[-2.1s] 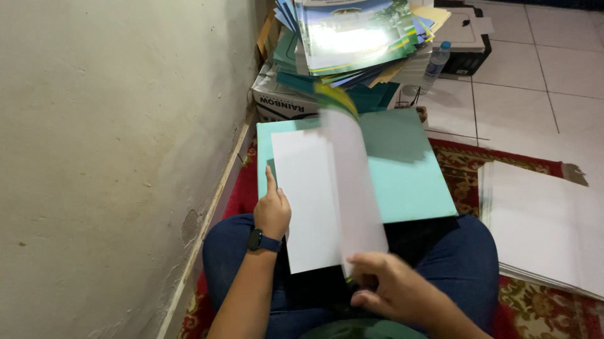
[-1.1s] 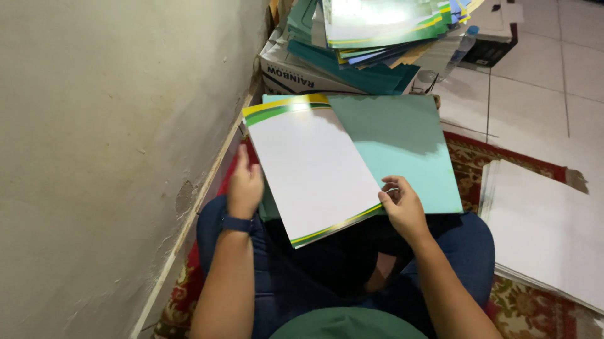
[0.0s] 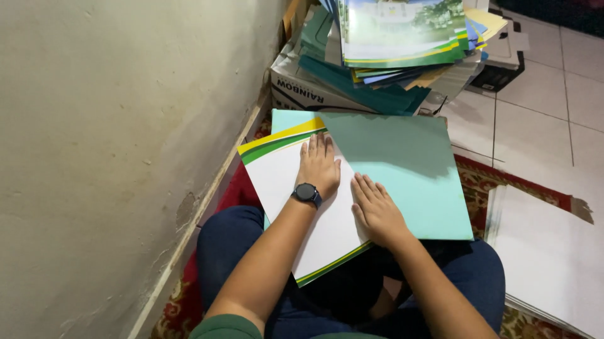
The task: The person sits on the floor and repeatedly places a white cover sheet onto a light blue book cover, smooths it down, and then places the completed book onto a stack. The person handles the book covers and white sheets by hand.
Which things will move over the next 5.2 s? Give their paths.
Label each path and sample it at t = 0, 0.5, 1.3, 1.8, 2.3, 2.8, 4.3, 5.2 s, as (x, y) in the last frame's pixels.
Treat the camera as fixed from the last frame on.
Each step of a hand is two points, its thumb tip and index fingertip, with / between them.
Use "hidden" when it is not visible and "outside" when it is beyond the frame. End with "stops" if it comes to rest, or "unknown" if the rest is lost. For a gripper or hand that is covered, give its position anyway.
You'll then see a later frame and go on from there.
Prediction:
left hand: (340, 161)/(329, 138) (334, 161)/(327, 139) (325, 161)/(317, 137) (324, 161)/(315, 138) (326, 163)/(318, 138) (325, 159)/(318, 138) (328, 162)/(321, 138) (340, 158)/(331, 135)
right hand: (353, 205)/(352, 182) (349, 199)/(348, 175) (340, 179)/(338, 156) (332, 162)/(326, 140) (340, 173)/(334, 151) (329, 153)/(325, 133) (360, 210)/(357, 185) (343, 171)/(341, 150)

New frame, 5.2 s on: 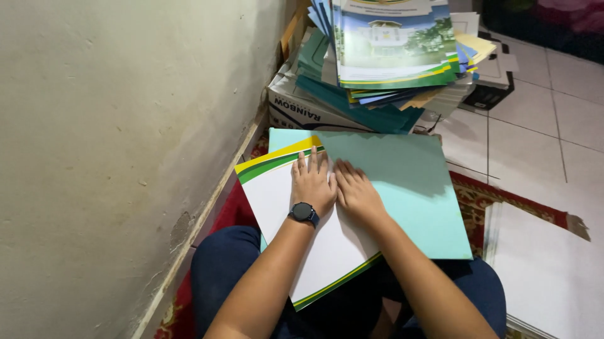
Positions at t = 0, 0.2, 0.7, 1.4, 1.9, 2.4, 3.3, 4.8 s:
left hand: (332, 176)/(323, 153) (334, 170)/(324, 149) (328, 160)/(320, 139) (318, 170)/(310, 149) (319, 171)/(310, 150) (316, 173)/(309, 151) (321, 171)/(312, 150) (366, 281)/(350, 224)
right hand: (336, 189)/(333, 167) (354, 223)/(353, 198) (361, 234)/(362, 206) (329, 179)/(328, 156) (337, 198)/(334, 175) (320, 172)/(317, 151) (329, 182)/(325, 160) (338, 185)/(337, 164)

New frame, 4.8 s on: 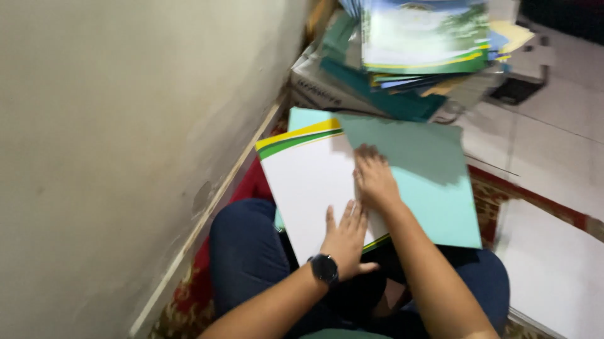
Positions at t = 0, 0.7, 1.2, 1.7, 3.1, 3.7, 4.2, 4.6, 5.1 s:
printed white, green and yellow cover sheet: (323, 188) (386, 198) (401, 223) (422, 213) (465, 55) (422, 30) stops
printed white, green and yellow cover sheet: (559, 268) (559, 268) (559, 268) (559, 268) (559, 268) (559, 268) (559, 268) (559, 268) (598, 287)
left hand: (377, 267)/(365, 210) (373, 278)/(371, 260) (339, 268)/(343, 263) (353, 266)/(354, 257) (374, 204)/(374, 187) (377, 205)/(374, 188) (400, 218)/(400, 203) (422, 229)/(423, 215) (425, 229)/(423, 214)
right hand: (355, 171)/(356, 150) (405, 264)/(398, 262) (446, 277)/(442, 265) (507, 307)/(438, 306) (449, 147)/(445, 143) (412, 180)/(409, 177) (472, 258)/(488, 251) (501, 255)/(506, 257) (501, 267)/(524, 275)

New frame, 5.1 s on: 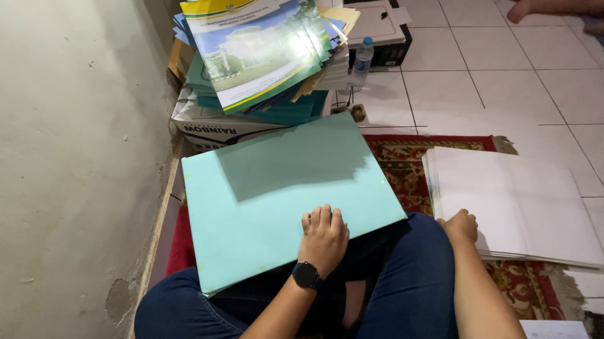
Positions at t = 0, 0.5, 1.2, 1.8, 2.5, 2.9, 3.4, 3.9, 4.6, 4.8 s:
printed white, green and yellow cover sheet: (515, 202) (516, 205) (516, 203) (508, 206) (410, 245) (383, 230) (375, 230) (330, 230) (326, 228) (325, 231)
left hand: (345, 225)/(338, 212) (344, 226)/(337, 214) (344, 226)/(337, 213) (340, 227)/(337, 220) (341, 241)/(342, 238) (296, 228)/(301, 217) (278, 227)/(284, 226) (274, 226)/(281, 222) (289, 229)/(290, 217) (288, 229)/(290, 214)
right hand: (440, 219)/(460, 217) (440, 220)/(457, 219) (459, 216)/(464, 211) (486, 208)/(481, 204) (428, 243)/(429, 229) (473, 260)/(468, 267) (494, 232)/(491, 230) (446, 244)/(413, 235) (402, 257)/(388, 257) (394, 258)/(384, 249)

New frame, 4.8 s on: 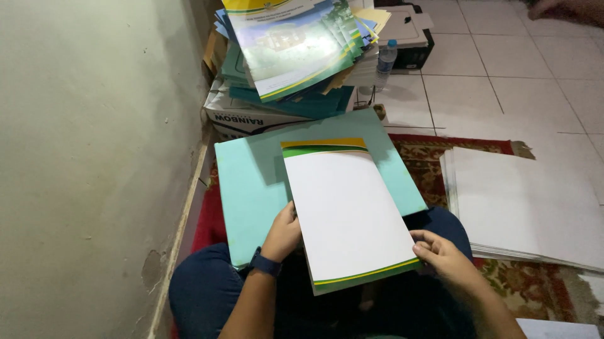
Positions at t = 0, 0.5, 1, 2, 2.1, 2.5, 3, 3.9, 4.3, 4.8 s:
printed white, green and yellow cover sheet: (347, 215) (302, 204) (279, 202) (274, 207) (274, 206) (274, 207) (277, 206) stops
left hand: (314, 210)/(315, 198) (250, 199)/(246, 192) (263, 202)/(247, 185) (302, 165)/(288, 147) (303, 166)/(288, 147) (302, 166)/(288, 148) (303, 166)/(288, 148) (308, 161)/(288, 149) (310, 161)/(289, 150) (305, 161)/(289, 149)
right hand: (412, 245)/(402, 237) (372, 215)/(363, 202) (348, 207)/(338, 195) (339, 212)/(339, 211) (334, 203)/(339, 207) (331, 208)/(338, 206) (312, 195)/(306, 172) (305, 186)/(298, 166) (318, 203)/(311, 180) (303, 183)/(295, 163)

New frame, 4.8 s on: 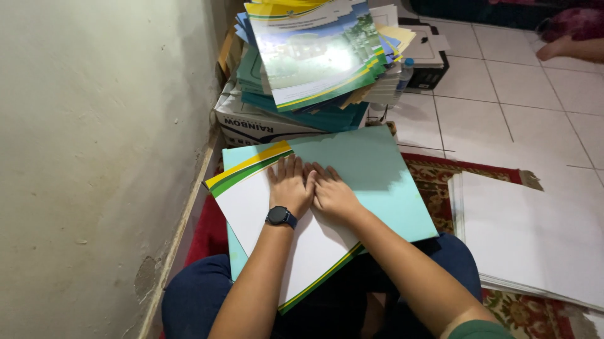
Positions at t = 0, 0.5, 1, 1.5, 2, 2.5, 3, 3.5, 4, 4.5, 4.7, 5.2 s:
left hand: (314, 173)/(299, 159) (305, 177)/(299, 158) (304, 178)/(294, 158) (305, 181)/(294, 161) (301, 183)/(291, 161) (301, 184)/(291, 161) (298, 186)/(284, 163) (295, 181)/(284, 161) (309, 181)/(294, 161) (304, 166)/(293, 149) (304, 172)/(295, 155) (296, 175)/(280, 148)
right hand: (310, 195)/(304, 174) (327, 224)/(322, 199) (313, 201)/(309, 178) (327, 223)/(323, 199) (315, 207)/(311, 184) (307, 188)/(298, 165) (317, 205)/(311, 183) (287, 164)/(282, 145) (329, 227)/(321, 203) (333, 233)/(326, 208) (333, 232)/(326, 207) (298, 180)/(294, 159)

